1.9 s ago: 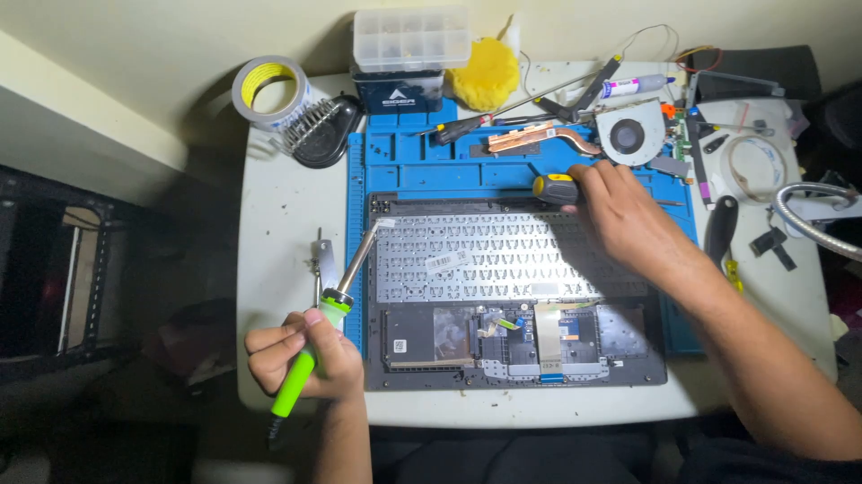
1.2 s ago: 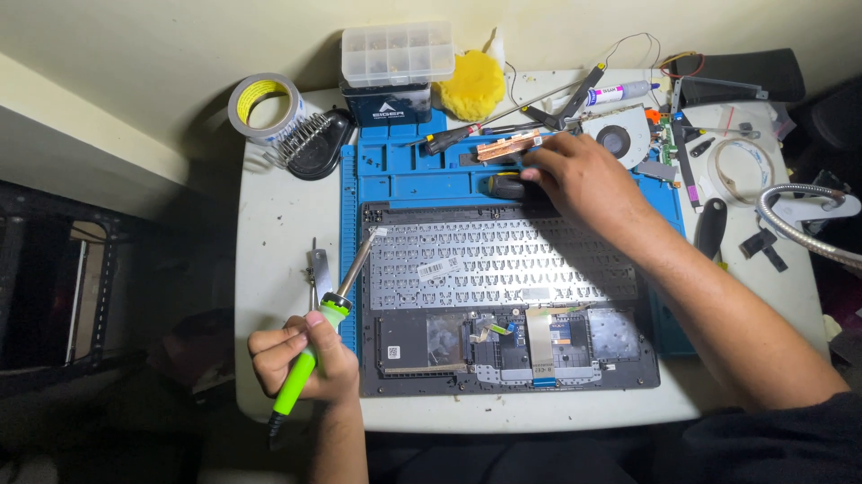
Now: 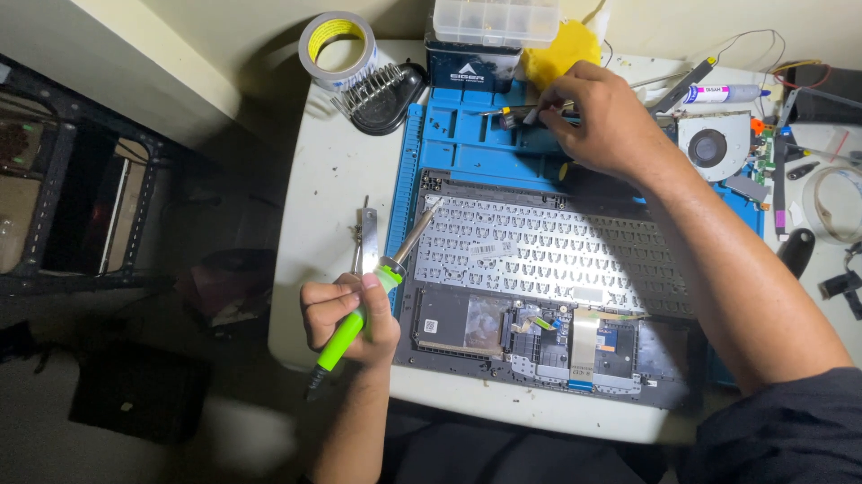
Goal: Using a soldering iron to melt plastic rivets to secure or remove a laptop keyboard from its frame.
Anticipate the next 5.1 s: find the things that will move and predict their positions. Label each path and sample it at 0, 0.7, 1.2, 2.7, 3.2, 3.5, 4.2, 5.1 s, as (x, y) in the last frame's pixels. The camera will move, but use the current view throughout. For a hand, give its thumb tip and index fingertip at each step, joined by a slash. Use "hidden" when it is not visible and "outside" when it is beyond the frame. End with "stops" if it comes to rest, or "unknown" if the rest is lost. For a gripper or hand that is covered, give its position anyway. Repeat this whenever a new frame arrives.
green soldering iron: (385, 281) (368, 290) (380, 294) stops
flat gray plastic strip: (536, 116) (479, 225) (478, 238) stops
left hand: (364, 278)/(358, 299) (340, 282)/(332, 310) (359, 286)/(349, 314) (365, 288)/(359, 311) stops
right hand: (544, 114)/(544, 101) (488, 227)/(487, 256) (493, 241)/(484, 273) stops

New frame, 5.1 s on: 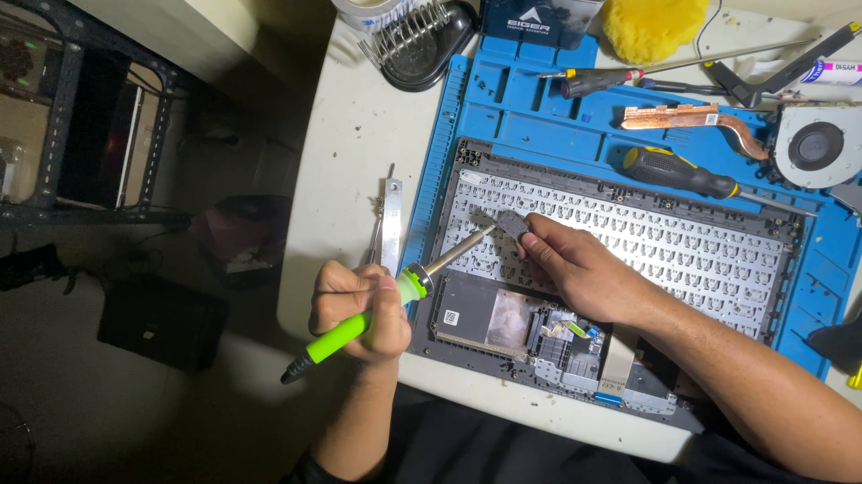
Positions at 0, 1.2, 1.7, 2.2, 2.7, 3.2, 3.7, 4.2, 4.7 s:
green soldering iron: (407, 286) (381, 246) (380, 259) (386, 263) stops
flat gray plastic strip: (516, 227) (533, 218) (536, 221) (531, 229) stops
left hand: (384, 280)/(372, 307) (372, 246)/(342, 256) (357, 238)/(339, 269) (366, 243)/(343, 271) stops
right hand: (536, 235)/(522, 266) (544, 227)/(532, 262) (552, 220)/(548, 258) (544, 226)/(545, 261) stops

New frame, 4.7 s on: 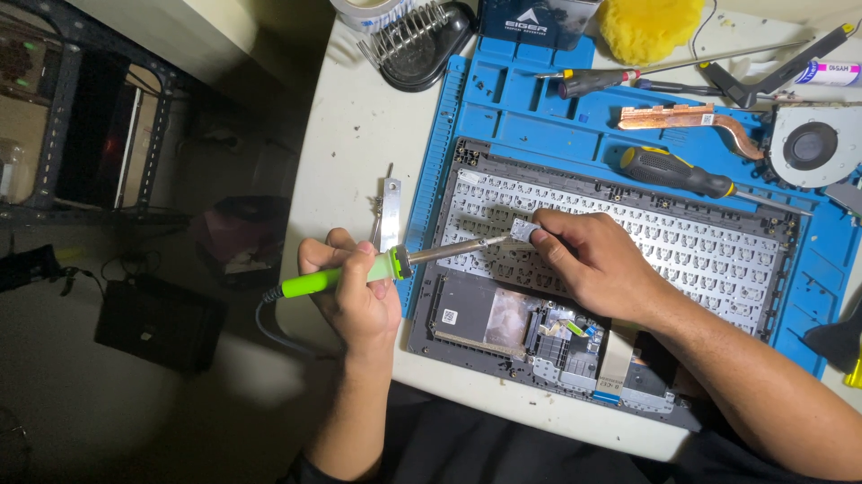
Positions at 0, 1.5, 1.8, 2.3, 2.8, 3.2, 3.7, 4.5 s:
green soldering iron: (388, 265) (386, 263) (385, 263) (378, 265) (357, 263) (355, 257) (356, 259) (374, 277)
black and yellow screwdriver: (700, 180) (700, 180) (700, 180) (700, 180) (700, 180) (700, 180) (678, 183) (691, 192)
flat gray plastic strip: (525, 230) (524, 229) (525, 230) (525, 228) (552, 198) (575, 162) stops
left hand: (368, 244)/(343, 273) (366, 243)/(343, 271) (366, 242)/(344, 271) (349, 241)/(336, 271) (331, 236)/(324, 255) (320, 244)/(316, 258) (330, 256)/(324, 265) (368, 279)/(345, 280)
right hand: (538, 228)/(545, 264) (540, 226)/(542, 261) (541, 228)/(540, 261) (541, 227)/(541, 258) (571, 207)/(555, 216) (598, 170)/(592, 164) (616, 200)/(663, 142) (779, 166)/(742, 186)

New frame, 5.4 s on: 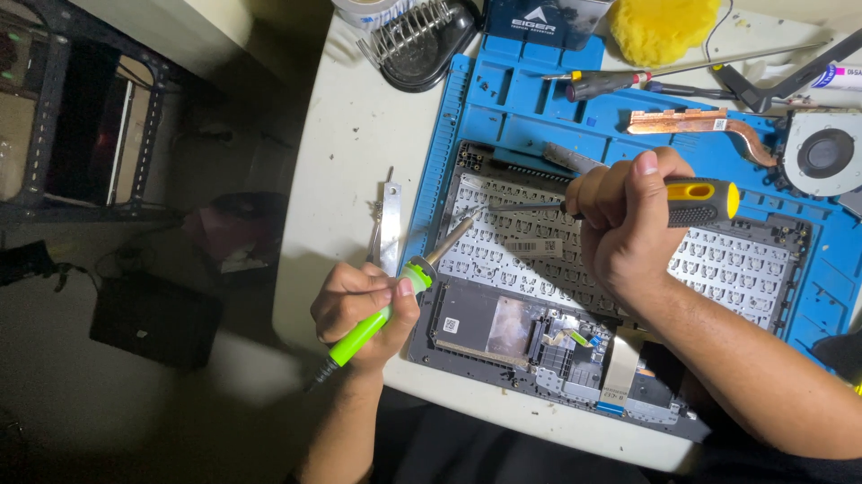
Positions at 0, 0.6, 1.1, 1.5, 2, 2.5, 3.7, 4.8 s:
green soldering iron: (411, 284) (423, 286) (431, 293) (445, 299) (430, 288) (430, 286) (423, 280) (421, 279)
black and yellow screwdriver: (617, 203) (621, 208) (619, 210) (619, 214) (622, 213) (618, 206) (613, 171) (615, 174)
left hand: (407, 282)/(392, 303) (422, 292)/(411, 306) (431, 303)/(422, 318) (457, 307)/(444, 329) (427, 300)/(415, 317) (426, 291)/(418, 311) (414, 275)/(406, 302) (409, 275)/(400, 302)
right hand: (646, 155)/(636, 186) (635, 161)/(622, 197) (630, 162)/(617, 197) (621, 170)/(610, 207) (618, 167)/(611, 204) (599, 158)/(593, 199) (590, 116)/(580, 151) (587, 121)/(579, 156)

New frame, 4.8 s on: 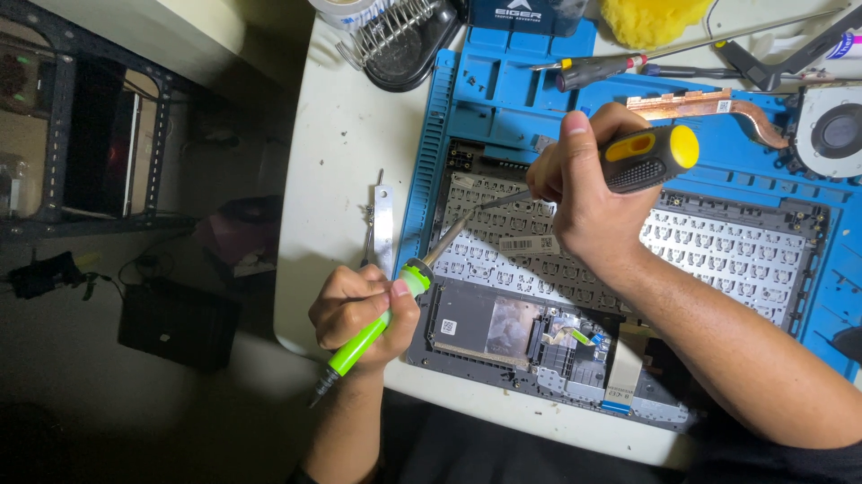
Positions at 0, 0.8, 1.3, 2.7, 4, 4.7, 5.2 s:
green soldering iron: (409, 284) (409, 283) (414, 284) (348, 291) (390, 286) (402, 281) (390, 282)
black and yellow screwdriver: (593, 172) (587, 178) (584, 177) (586, 175) (568, 193) stops
left hand: (397, 280)/(389, 307) (399, 283)/(391, 308) (403, 282)/(395, 308) (323, 288)/(320, 319) (374, 284)/(360, 309) (390, 275)/(378, 300) (374, 279)/(360, 305)
right hand: (569, 114)/(563, 152) (565, 121)/(561, 164) (558, 121)/(553, 158) (564, 115)/(565, 155) (549, 143)/(561, 187) stops

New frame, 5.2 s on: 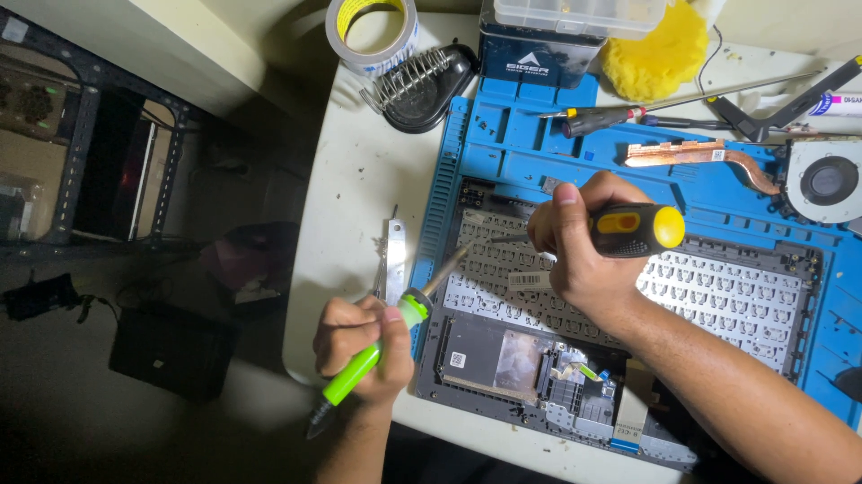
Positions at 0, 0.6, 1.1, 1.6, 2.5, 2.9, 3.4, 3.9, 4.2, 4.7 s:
green soldering iron: (407, 315) (371, 321) (366, 320) (370, 326) (370, 328) (383, 339) (380, 338) (379, 336) (382, 338) (432, 381)
black and yellow screwdriver: (585, 234) (603, 223) (587, 240) (580, 236) (589, 227) (602, 230) (607, 239) (562, 258) (560, 270) (550, 264)
left hand: (392, 312)/(377, 337) (349, 325)/(337, 352) (338, 320)/(335, 348) (347, 322)/(342, 352) (349, 332)/(335, 361) (362, 343)/(352, 370) (359, 343)/(348, 368) (359, 342)/(350, 367) (361, 344)/(353, 368) (424, 392)/(425, 419)
right hand: (564, 186)/(578, 227) (587, 174)/(597, 208) (582, 188)/(579, 226) (589, 186)/(580, 218) (598, 180)/(597, 213) (598, 179)/(606, 216) (608, 185)/(611, 233) (561, 212)/(566, 244) (554, 227)/(557, 255) (549, 222)/(552, 248)

